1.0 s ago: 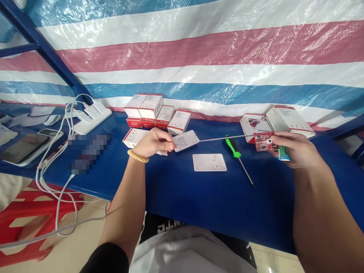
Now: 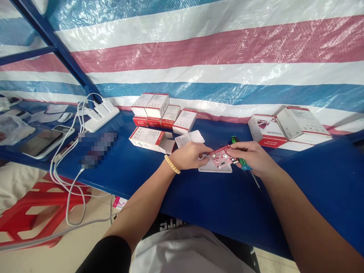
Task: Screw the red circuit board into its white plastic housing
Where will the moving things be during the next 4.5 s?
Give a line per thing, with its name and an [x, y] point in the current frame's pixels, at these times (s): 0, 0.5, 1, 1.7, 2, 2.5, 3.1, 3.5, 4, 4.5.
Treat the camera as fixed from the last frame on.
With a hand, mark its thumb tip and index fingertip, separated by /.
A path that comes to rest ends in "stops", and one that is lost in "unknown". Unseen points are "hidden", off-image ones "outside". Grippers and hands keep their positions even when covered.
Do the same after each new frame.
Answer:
red circuit board with attached battery: [221, 157] [221, 157] [227, 146] [218, 158] [219, 154] [218, 155] [214, 156] [212, 155] [214, 158] [214, 160]
white plastic housing tray: [215, 166] [215, 166] [215, 166] [215, 159] [217, 154] [217, 153] [217, 153] [215, 152] [217, 153] [217, 158]
left hand: [211, 158]/[216, 154] [212, 155]/[214, 155] [205, 163]/[209, 138] [211, 169]/[213, 140] [213, 163]/[217, 140] [212, 160]/[218, 140] [211, 164]/[214, 149] [213, 165]/[211, 149] [215, 163]/[216, 147] [213, 164]/[217, 155]
right hand: [224, 150]/[224, 154] [223, 151]/[229, 158] [231, 142]/[236, 144] [223, 152]/[226, 156] [223, 149]/[224, 153] [224, 149]/[224, 154] [220, 151]/[223, 157] [219, 156]/[220, 160] [223, 160]/[224, 165] [226, 164]/[223, 169]

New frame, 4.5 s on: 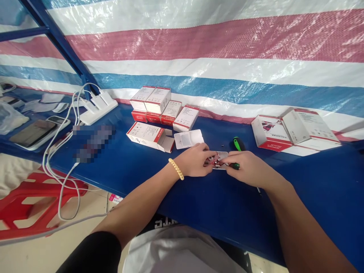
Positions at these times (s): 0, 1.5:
left hand: [213, 165]/[217, 156] [219, 171]/[222, 164]

